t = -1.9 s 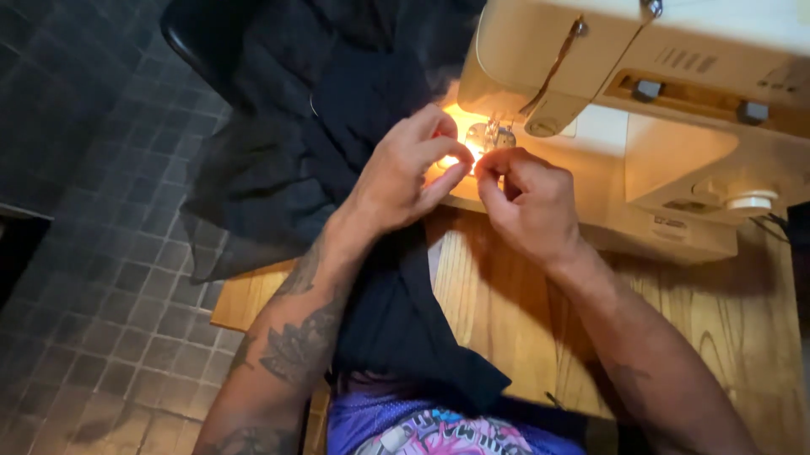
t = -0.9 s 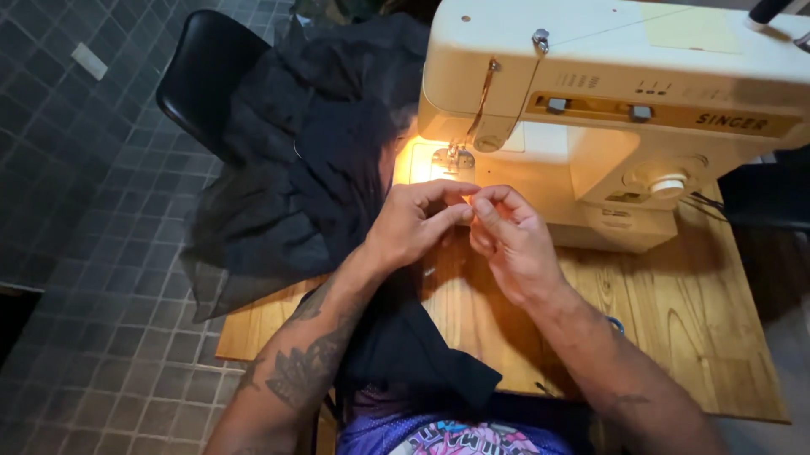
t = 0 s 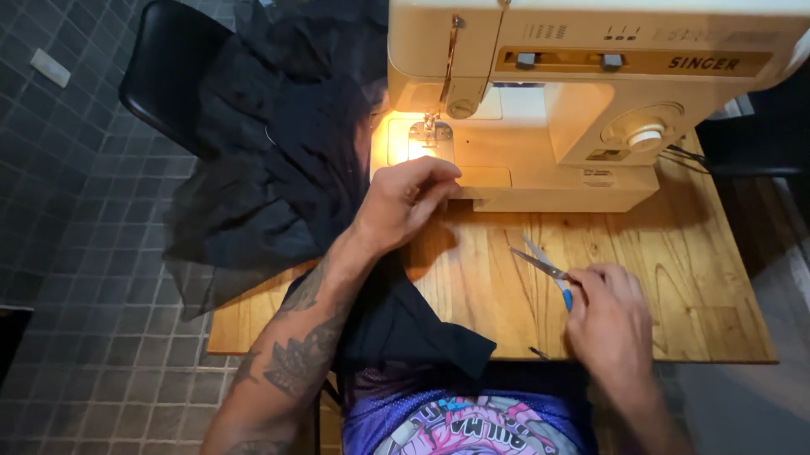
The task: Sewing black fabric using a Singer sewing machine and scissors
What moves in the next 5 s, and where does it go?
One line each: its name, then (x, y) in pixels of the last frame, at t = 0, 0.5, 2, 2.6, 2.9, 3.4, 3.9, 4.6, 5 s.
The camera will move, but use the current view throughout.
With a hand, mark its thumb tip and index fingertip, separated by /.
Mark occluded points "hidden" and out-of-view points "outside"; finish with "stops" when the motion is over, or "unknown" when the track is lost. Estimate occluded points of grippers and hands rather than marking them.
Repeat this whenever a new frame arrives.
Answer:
blue-handled scissors: (559, 276) (578, 311) (513, 279) (524, 233) stops
left hand: (449, 184)/(453, 179) (444, 178)/(445, 178) (449, 184)/(443, 181) (459, 190)/(451, 190) (449, 173)/(427, 183) (412, 144)/(389, 141) (389, 134)/(379, 130) (410, 147)/(407, 149) (412, 146)/(405, 153)
right hand: (578, 294)/(571, 275) (597, 360)/(590, 311) (525, 318)/(517, 276) (467, 221)/(473, 145) (437, 209)/(430, 139) (421, 153)/(426, 143) (427, 141)/(430, 135) (424, 147)/(428, 141) (421, 155)/(422, 148)

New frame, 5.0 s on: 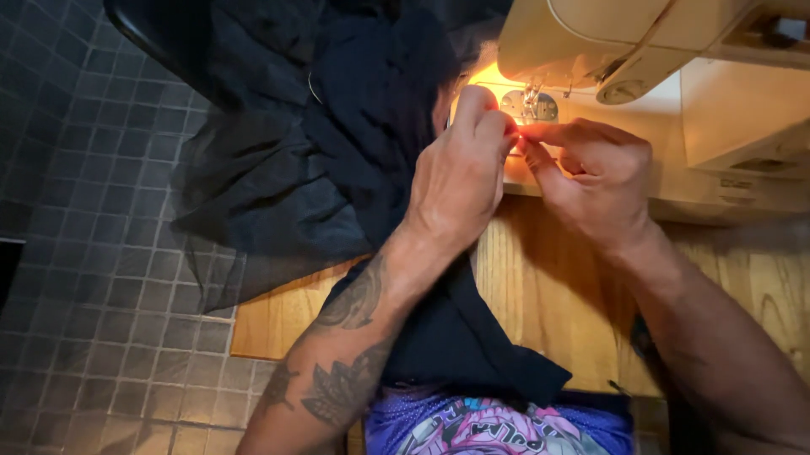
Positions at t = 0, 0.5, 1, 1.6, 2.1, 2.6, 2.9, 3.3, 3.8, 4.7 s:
left hand: (521, 132)/(505, 139) (501, 129)/(494, 124) outside (490, 6)/outside (474, 56)/(466, 16) (481, 121)/(458, 62) (487, 124)/(462, 63) stops
right hand: (521, 140)/(527, 133) (557, 119)/(553, 124) (550, 110)/(550, 110) (556, 113)/(557, 122) (555, 110)/(561, 142) (542, 123)/(551, 135) (543, 122)/(548, 133) stops

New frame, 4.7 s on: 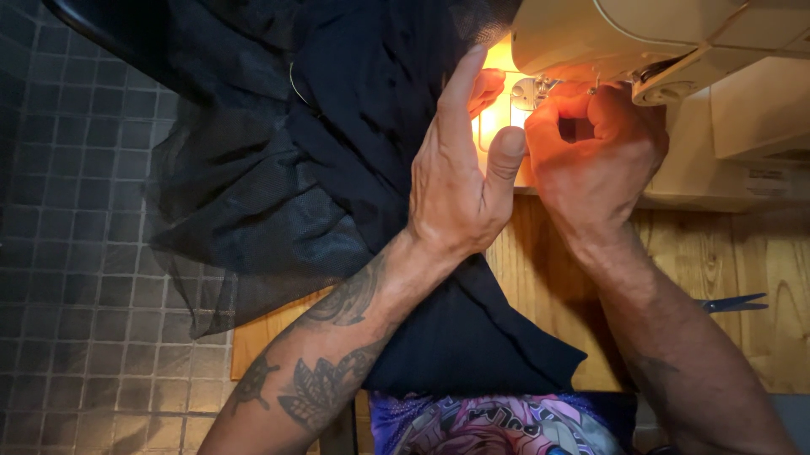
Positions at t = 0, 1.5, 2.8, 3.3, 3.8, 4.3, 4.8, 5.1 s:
left hand: (514, 138)/(471, 57) (514, 132)/(478, 56) (570, 82)/(544, 70) (554, 83)/(526, 70) (520, 85)/(510, 66) (484, 76)/(491, 78) (518, 111)/(518, 111) (515, 116)/(506, 122)
right hand: (563, 109)/(564, 122) (562, 97)/(560, 101) (536, 116)/(553, 101) (539, 121)/(549, 98) (567, 129)/(569, 104) (646, 140)/(629, 132) (622, 74)/(629, 53) (634, 66)/(626, 51)

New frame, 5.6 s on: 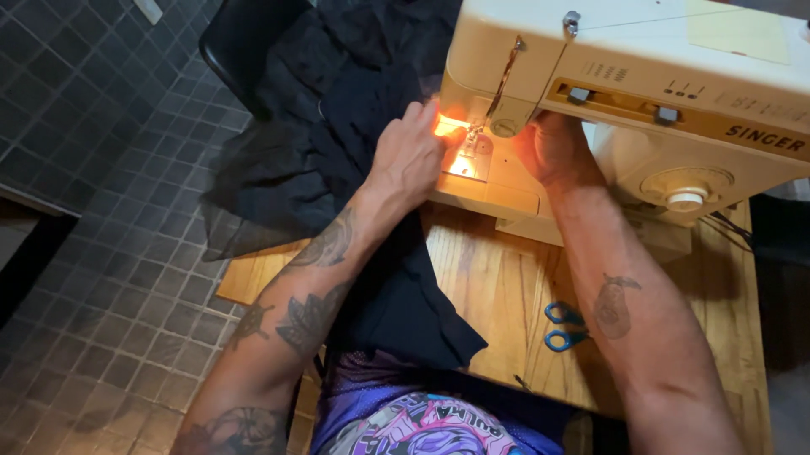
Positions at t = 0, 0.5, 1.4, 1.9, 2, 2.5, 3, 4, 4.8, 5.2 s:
black fabric garment: (344, 164) (344, 164) (346, 215) (336, 192) (338, 183) (348, 197) (338, 201) (331, 195) (335, 190) (337, 193)
left hand: (448, 144)/(454, 144) (425, 145)/(456, 125) (385, 157)/(407, 142) (403, 179)/(406, 179) (414, 217)/(427, 220) (415, 248)/(420, 248) (423, 238)/(426, 234) (376, 146)/(376, 154) (365, 164)/(356, 166) (379, 227)/(375, 250)
right hand: (499, 122)/(502, 86) (506, 183)/(521, 120) (446, 328)/(458, 308) (458, 338)/(464, 327) (460, 339)/(464, 331) (469, 341)/(472, 338) (432, 279)/(440, 265) (413, 374)/(418, 358) (400, 403)/(401, 367) (389, 383)/(385, 349)

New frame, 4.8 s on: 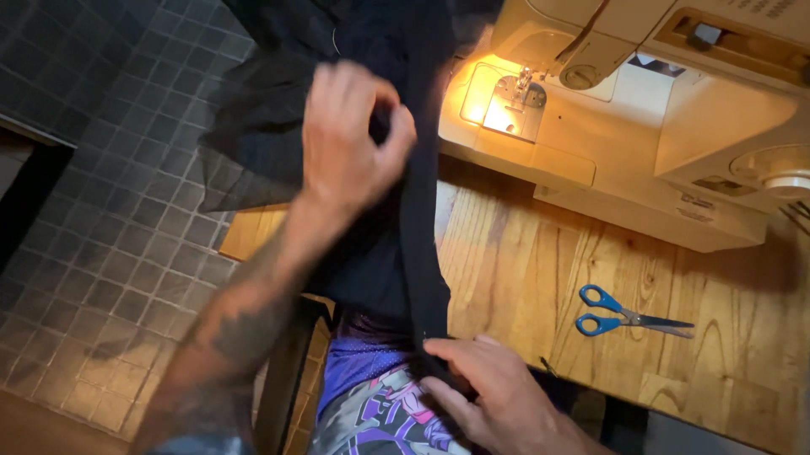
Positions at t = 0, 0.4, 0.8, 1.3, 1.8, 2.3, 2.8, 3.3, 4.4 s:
black fabric garment: (367, 145) (369, 147) (369, 145) (364, 137) (384, 157) (387, 139) (394, 124) (413, 114) (412, 125)
left hand: (403, 113)/(392, 115) (410, 190)/(404, 215) (415, 196)/(419, 207) (463, 209)/(476, 212) (475, 122)/(441, 132) (466, 71)/(452, 71) (499, 32)/(489, 32) outside unknown
right hand: (423, 385)/(426, 347) (413, 365)/(410, 327) (437, 241)/(438, 232) (454, 244)/(459, 241) (490, 232)/(490, 223) (509, 192)/(509, 179) (520, 190)/(522, 186) (500, 202)/(503, 202) (485, 221)/(481, 229)

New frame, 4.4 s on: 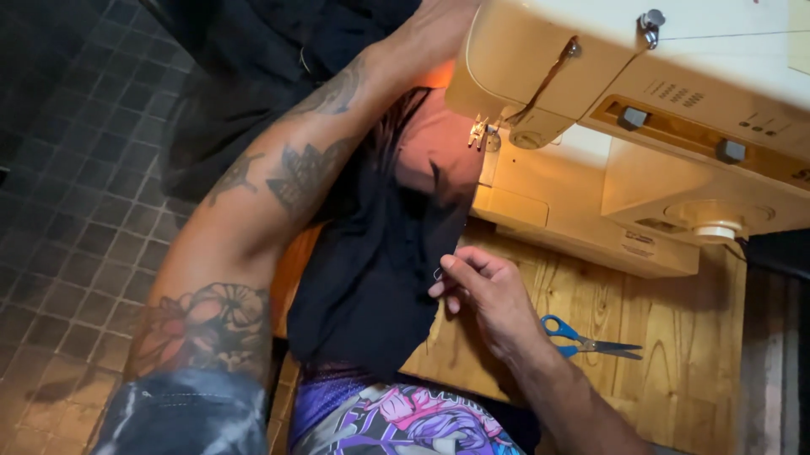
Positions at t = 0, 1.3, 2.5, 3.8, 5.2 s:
black fabric garment: (367, 171) (353, 165) (350, 171) (346, 170) (339, 149)
right hand: (443, 263)/(439, 271) (485, 279)/(483, 268) (473, 241)/(468, 242) (460, 231)/(456, 226) (463, 213)/(464, 185)

